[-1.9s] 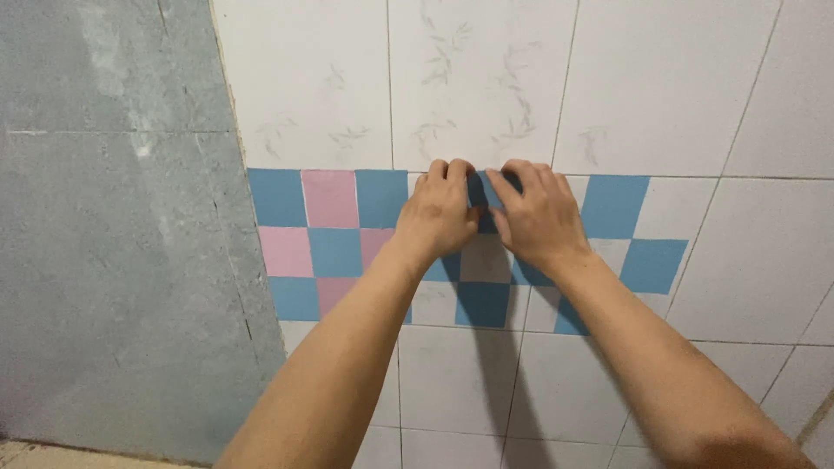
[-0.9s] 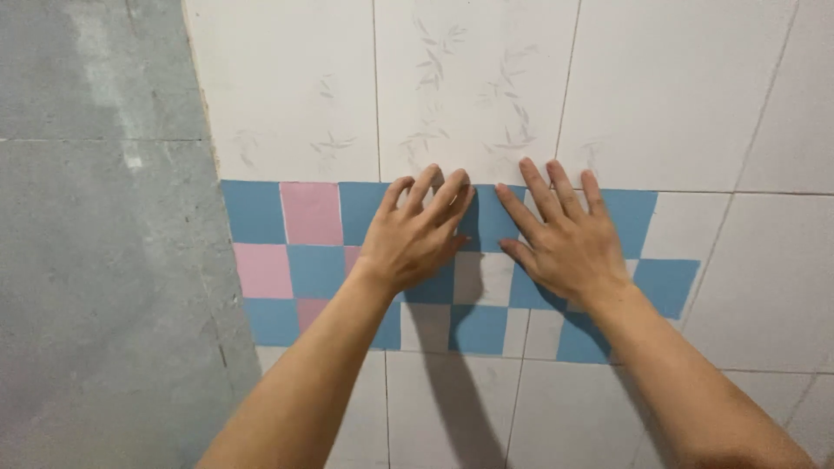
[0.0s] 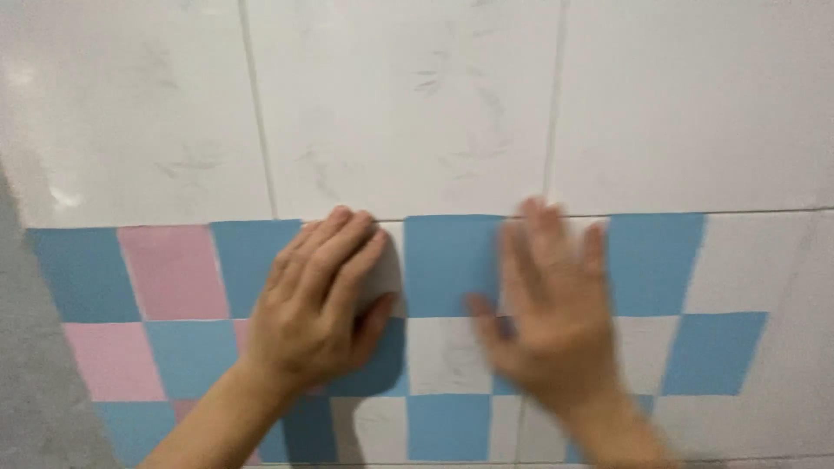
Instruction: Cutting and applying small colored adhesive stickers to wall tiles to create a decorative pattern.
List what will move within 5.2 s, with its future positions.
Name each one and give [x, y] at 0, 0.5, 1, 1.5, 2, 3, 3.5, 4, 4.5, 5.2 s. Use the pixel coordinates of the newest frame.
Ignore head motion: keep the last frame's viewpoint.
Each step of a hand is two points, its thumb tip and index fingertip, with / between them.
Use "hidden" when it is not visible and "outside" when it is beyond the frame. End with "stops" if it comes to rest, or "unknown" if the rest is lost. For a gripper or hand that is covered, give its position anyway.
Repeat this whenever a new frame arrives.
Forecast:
small blue square sticker: [453, 266] [453, 266] [453, 266] [406, 300] [433, 296] [352, 451] outside outside outside outside
left hand: [392, 286]/[381, 236] [416, 272]/[401, 227] [395, 268]/[375, 244] [376, 265]/[378, 240] [385, 261]/[398, 250] [333, 415]/[345, 386] outside outside outside outside
right hand: [471, 293]/[506, 219] [456, 297]/[453, 248] [432, 271]/[435, 227] [439, 264]/[430, 248] [459, 283]/[461, 241] [425, 426]/[480, 345] outside/[315, 462] outside outside outside

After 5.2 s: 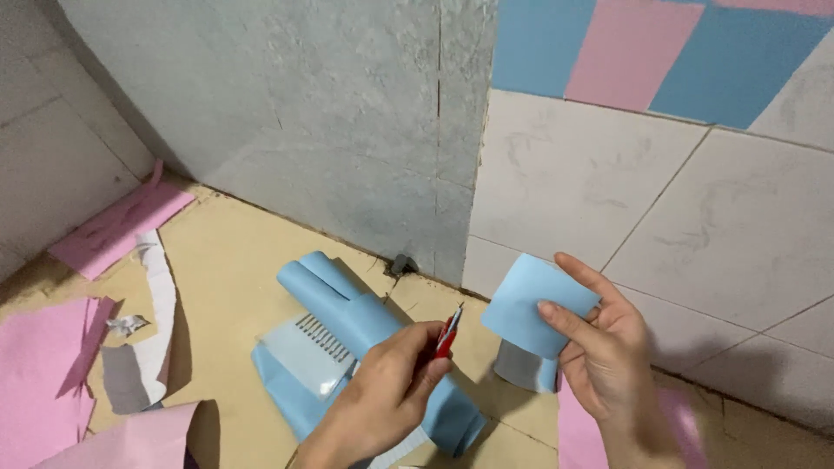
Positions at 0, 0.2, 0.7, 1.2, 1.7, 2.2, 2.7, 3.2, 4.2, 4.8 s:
small blue square sticker: [537, 305] [508, 316] [449, 355] [448, 357] [443, 345] [447, 351] [449, 351] [448, 351] [444, 352] [438, 356]
small red-handled scissors: [447, 336] [425, 332] [395, 336] [396, 337] [384, 337] [391, 331] [393, 341] [398, 343] stops
left hand: [443, 364]/[450, 338] [428, 357]/[435, 331] [414, 350]/[410, 355] [412, 346]/[407, 341] [417, 349]/[412, 335] [422, 346]/[417, 337] [390, 343]/[400, 343] [400, 344]/[399, 353] [401, 342]/[398, 346] [401, 343]/[401, 345]
right hand: [551, 313]/[558, 261] [519, 322]/[526, 277] [440, 354]/[456, 332] [446, 359]/[450, 355] [440, 339]/[447, 341] [450, 347]/[452, 341] [446, 348]/[450, 339] [445, 350]/[450, 339] [441, 349]/[448, 341] [436, 354]/[442, 345]

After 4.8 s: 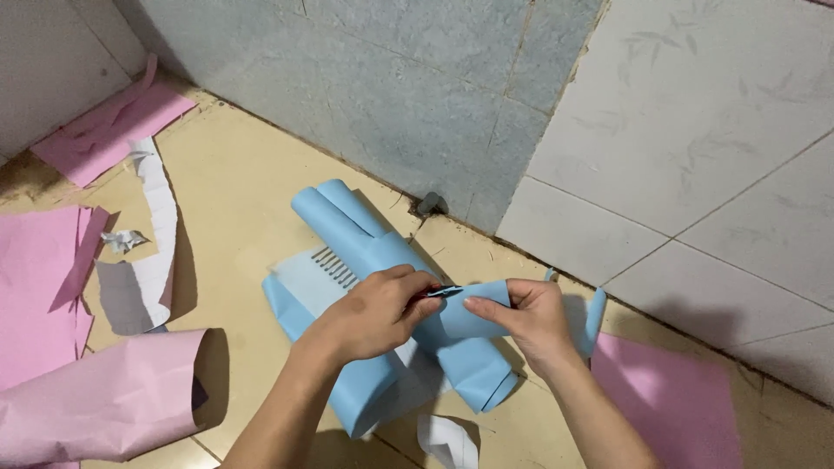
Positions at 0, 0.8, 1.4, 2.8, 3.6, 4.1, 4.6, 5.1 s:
small blue square sticker: [472, 310] [467, 313] [466, 313] [465, 316] [458, 316] [480, 301] [526, 362] hidden
small red-handled scissors: [439, 293] [440, 295] [442, 295] [452, 294] [439, 266] hidden hidden hidden
left hand: [439, 296]/[434, 297] [445, 298]/[434, 302] [447, 298]/[430, 310] [455, 301]/[445, 299] [443, 273]/[441, 266] [336, 316]/[330, 307] [496, 354]/[496, 327] unknown
right hand: [470, 307]/[477, 298] [465, 308]/[471, 299] [462, 310]/[466, 302] [456, 311]/[464, 314] [441, 309]/[481, 331] [477, 301]/[481, 287] [542, 385]/[527, 328] unknown

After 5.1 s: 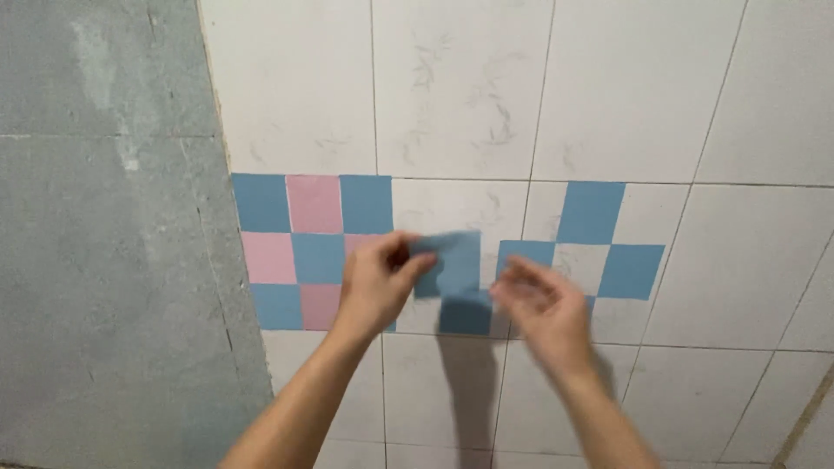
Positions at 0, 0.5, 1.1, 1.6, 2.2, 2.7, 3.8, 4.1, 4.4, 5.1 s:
small blue square sticker: [448, 263] [529, 167] [539, 149] [533, 151] [533, 150] [536, 153] [536, 152] [534, 151] [536, 149] [521, 162]
left hand: [435, 265]/[428, 253] [528, 154]/[523, 142] [535, 136]/[540, 120] [537, 135]/[532, 123] [537, 135]/[532, 122] [539, 139]/[534, 125] [535, 134]/[535, 120] [533, 139]/[535, 118] [537, 139]/[534, 100] [545, 206]/[541, 134]
right hand: [494, 292]/[513, 261] [597, 159]/[597, 141] [584, 159]/[581, 131] [585, 157]/[579, 129] [585, 159]/[576, 129] [581, 164]/[576, 131] [566, 170]/[570, 136] [561, 173]/[567, 135] [564, 173]/[569, 135] [561, 169]/[562, 139]

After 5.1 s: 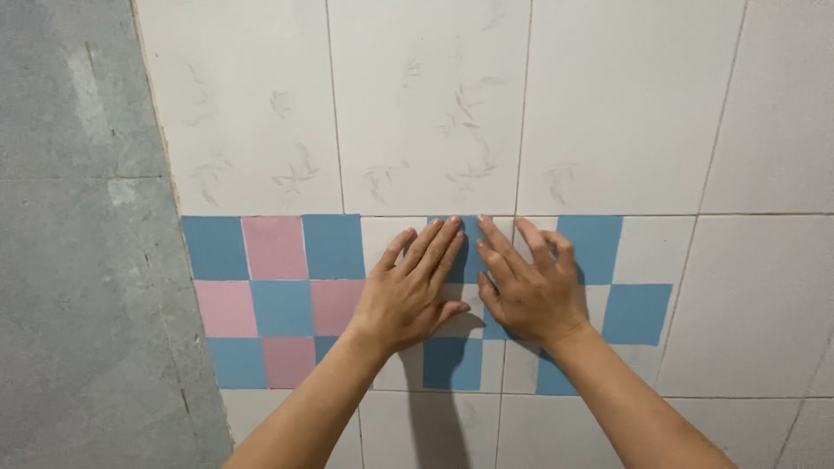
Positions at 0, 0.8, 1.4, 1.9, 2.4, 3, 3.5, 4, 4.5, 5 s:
left hand: [468, 305]/[460, 236] [426, 308]/[400, 241] [405, 345]/[412, 290] [414, 260]/[405, 229] [395, 260]/[404, 240] [414, 256]/[404, 247] [416, 281]/[411, 276] [425, 289]/[414, 265] [426, 288]/[410, 260] [427, 289]/[410, 260]
right hand: [480, 269]/[477, 242] [456, 283]/[456, 227] [451, 299]/[455, 241] [459, 285]/[484, 257] [460, 273]/[487, 255] [456, 283]/[465, 267] [468, 272]/[482, 245] [476, 288]/[478, 257] [482, 287]/[484, 254] [481, 286]/[490, 265]

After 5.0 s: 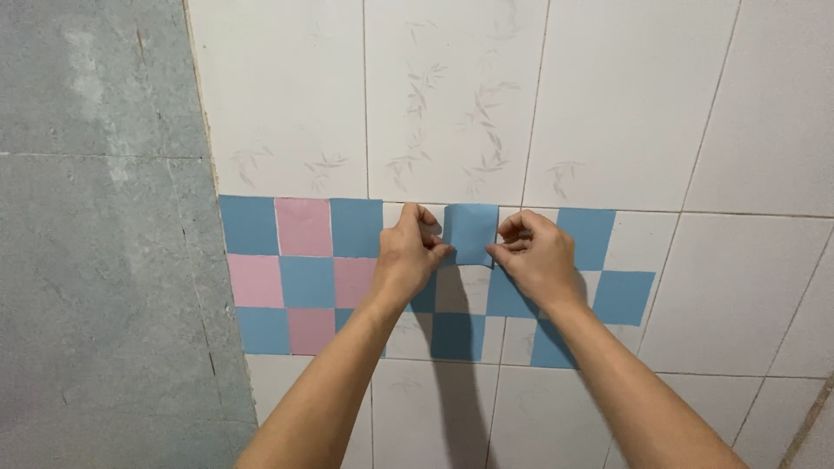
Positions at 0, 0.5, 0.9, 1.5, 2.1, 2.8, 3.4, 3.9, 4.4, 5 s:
left hand: [447, 253]/[432, 226] [443, 248]/[429, 223] [443, 248]/[432, 222] [433, 251]/[425, 214] [454, 268]/[448, 216] [411, 277]/[421, 222] [416, 315]/[429, 256] [418, 320]/[428, 252] [418, 323]/[429, 253] [416, 327]/[429, 255]
right hand: [494, 251]/[503, 232] [494, 246]/[496, 232] [494, 248]/[494, 236] [475, 246]/[460, 240] [464, 256]/[462, 215] [473, 274]/[472, 221] [482, 274]/[472, 217] [499, 285]/[478, 248] [491, 299]/[482, 260] [479, 303]/[474, 257]

